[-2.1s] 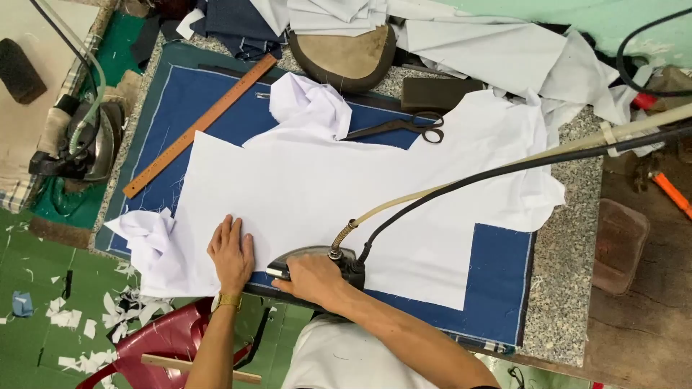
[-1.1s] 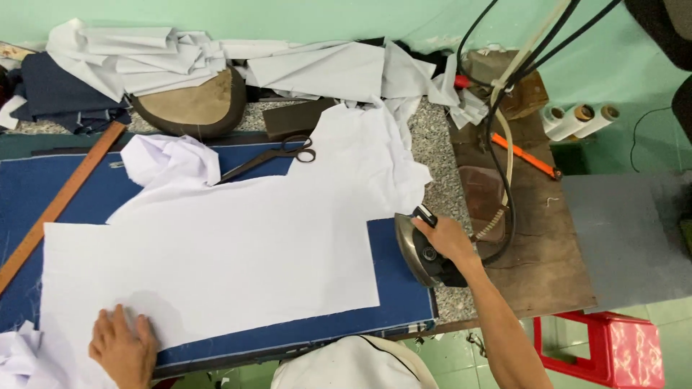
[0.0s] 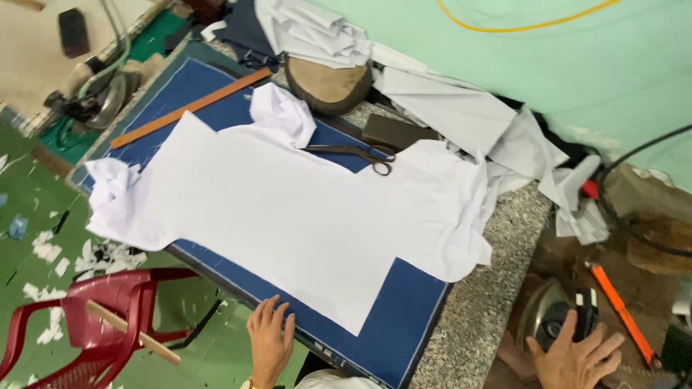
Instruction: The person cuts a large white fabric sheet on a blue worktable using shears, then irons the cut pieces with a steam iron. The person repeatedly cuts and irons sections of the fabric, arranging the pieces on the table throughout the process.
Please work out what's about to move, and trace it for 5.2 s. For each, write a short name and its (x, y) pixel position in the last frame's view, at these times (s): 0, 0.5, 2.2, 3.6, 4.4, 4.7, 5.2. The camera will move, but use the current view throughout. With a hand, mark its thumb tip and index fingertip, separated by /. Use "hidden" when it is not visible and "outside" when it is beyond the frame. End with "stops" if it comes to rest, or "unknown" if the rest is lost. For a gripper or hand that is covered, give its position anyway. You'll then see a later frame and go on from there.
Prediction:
large dark tailor's shears: (357, 153) (351, 153) (315, 242) (190, 255) (168, 245) (166, 240) (159, 229)
left hand: (294, 318)/(287, 306) (183, 280)/(169, 272) (80, 261)/(87, 266) (61, 273)/(58, 274) (67, 273)/(66, 274) stops
right hand: (527, 339)/(574, 319) (389, 172)/(376, 157) (338, 272)/(328, 264) (184, 271)/(204, 264) (157, 257)/(176, 265) (160, 254)/(180, 264) (152, 242)/(176, 248)

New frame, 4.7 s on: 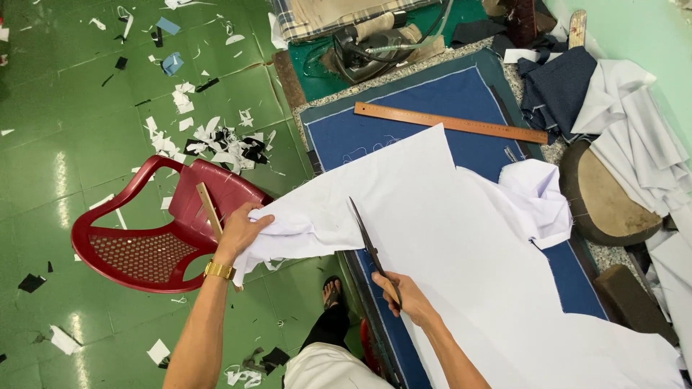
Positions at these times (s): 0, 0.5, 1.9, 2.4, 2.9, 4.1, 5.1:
large dark tailor's shears: (373, 254) (364, 229) hidden outside outside outside outside
large white fabric sheet: (460, 270) (465, 267) (467, 282) stops
crumpled white fabric offcut: (297, 225) (297, 224) (465, 82) (518, 84) (516, 107) stops
left hand: (273, 216)/(264, 206) (278, 215)/(267, 206) (495, 17)/(508, 16) (552, 143)/(550, 111) (482, 383)/(489, 352) outside outside/(499, 382)
right hand: (371, 273)/(371, 285) (363, 248)/(365, 257) unknown

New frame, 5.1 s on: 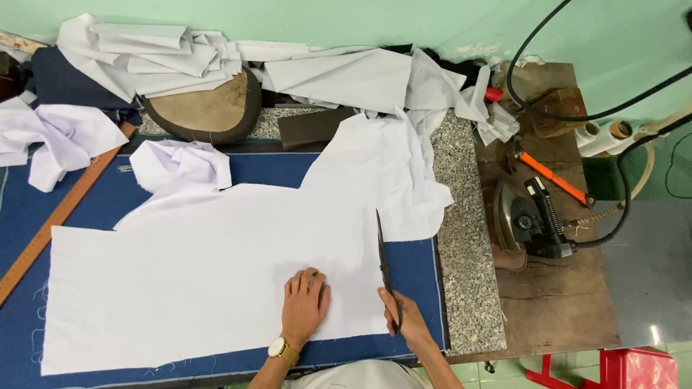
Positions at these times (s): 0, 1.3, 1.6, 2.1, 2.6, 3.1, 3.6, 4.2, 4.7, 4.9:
large dark tailor's shears: (385, 268) (417, 224) (416, 186) (402, 173) (401, 171) (377, 177) (348, 180) (384, 198) (402, 198) (404, 205)
left hand: (327, 287)/(323, 276) (346, 298)/(338, 284) (347, 297)/(340, 285) (347, 295)/(339, 283) (347, 295)/(339, 283) (346, 296)/(338, 284) (346, 296)/(338, 285) (344, 300)/(336, 290) (295, 342)/(280, 333) (198, 374)/(181, 370)
right hand: (379, 288)/(377, 302) (433, 241)/(422, 246) (438, 203)/(430, 199) (429, 188)/(420, 181) (430, 185)/(428, 185) (404, 193)/(398, 187) (372, 197)/(376, 191) (396, 222)/(404, 211) (419, 224)/(420, 202) (425, 231)/(426, 216)

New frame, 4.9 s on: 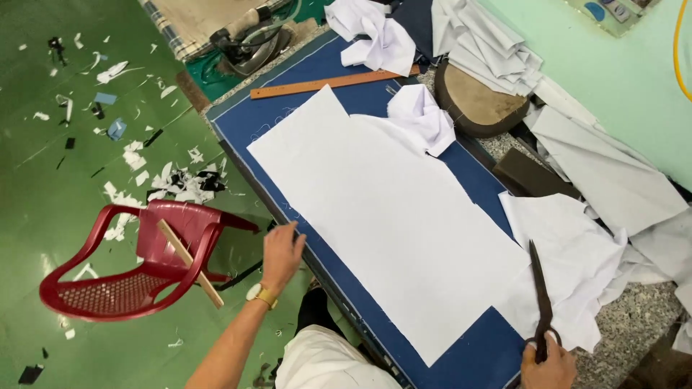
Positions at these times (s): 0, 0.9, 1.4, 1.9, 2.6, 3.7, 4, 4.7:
large dark tailor's shears: (543, 303) (537, 302) (537, 302) (537, 302) (537, 302) (537, 302) (541, 306) (556, 341)
large white fabric sheet: (373, 221) (369, 202) (338, 253) (347, 240) stops
long white fabric offcut: hidden (414, 115) (398, 137) (395, 135) (431, 105) (403, 139) stops
left hand: (306, 237)/(299, 223) (251, 136)/(251, 137) (222, 173)/(222, 172) (370, 101)/(358, 92) (456, 47)/(469, 46) (356, 197)/(362, 176) (318, 207)/(308, 184) (426, 370)/(426, 341)
right hand: (530, 344)/(545, 334) (440, 351)/(453, 356) outside (382, 246)/(390, 237) (337, 219)/(360, 201) (513, 353)/(528, 343) (536, 354)/(537, 338) (559, 385)/(553, 359)

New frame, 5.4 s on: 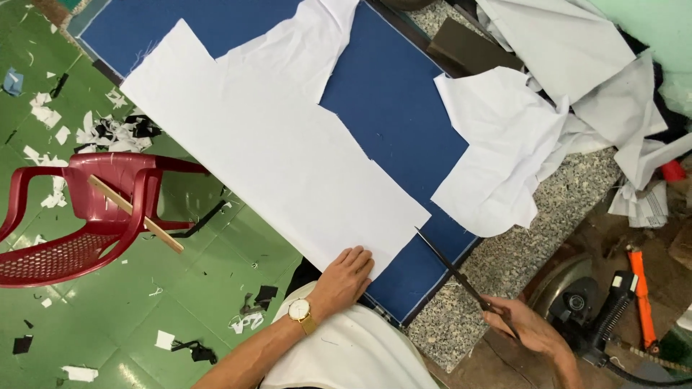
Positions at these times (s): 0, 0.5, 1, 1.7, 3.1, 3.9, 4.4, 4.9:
large dark tailor's shears: (458, 277) (447, 255) (440, 245) (409, 216) (343, 162) (305, 133) (264, 103) (239, 84)
left hand: (372, 280)/(372, 263) (369, 279)/(370, 264) (369, 278)/(369, 264) (366, 275)/(366, 266) (362, 271)/(358, 267) (354, 263)/(348, 261) (302, 202)/(299, 193) (300, 200)/(298, 190)
right hand: (481, 312)/(477, 303) (463, 288)/(465, 263) (453, 277)/(454, 257) (417, 246)/(417, 235) (346, 187)/(362, 196) (299, 155)/(323, 162) (258, 125)/(288, 137) (233, 104)/(267, 113)

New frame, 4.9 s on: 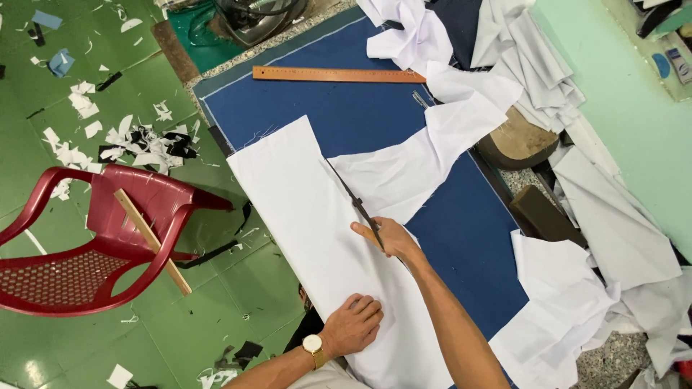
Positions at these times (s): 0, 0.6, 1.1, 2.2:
large dark tailor's shears: (357, 203) (436, 272) outside outside
wide white fabric offcut: (554, 308) (554, 308) (554, 308) (565, 284)
long white fabric offcut: (441, 135) (441, 135) (479, 137) (504, 286)
left hand: (379, 325)/(380, 314) (378, 197)/(366, 168) (441, 210)/(439, 208) (511, 265)/(512, 254)
right hand: (351, 224)/(376, 237) (433, 293)/(423, 285) outside outside

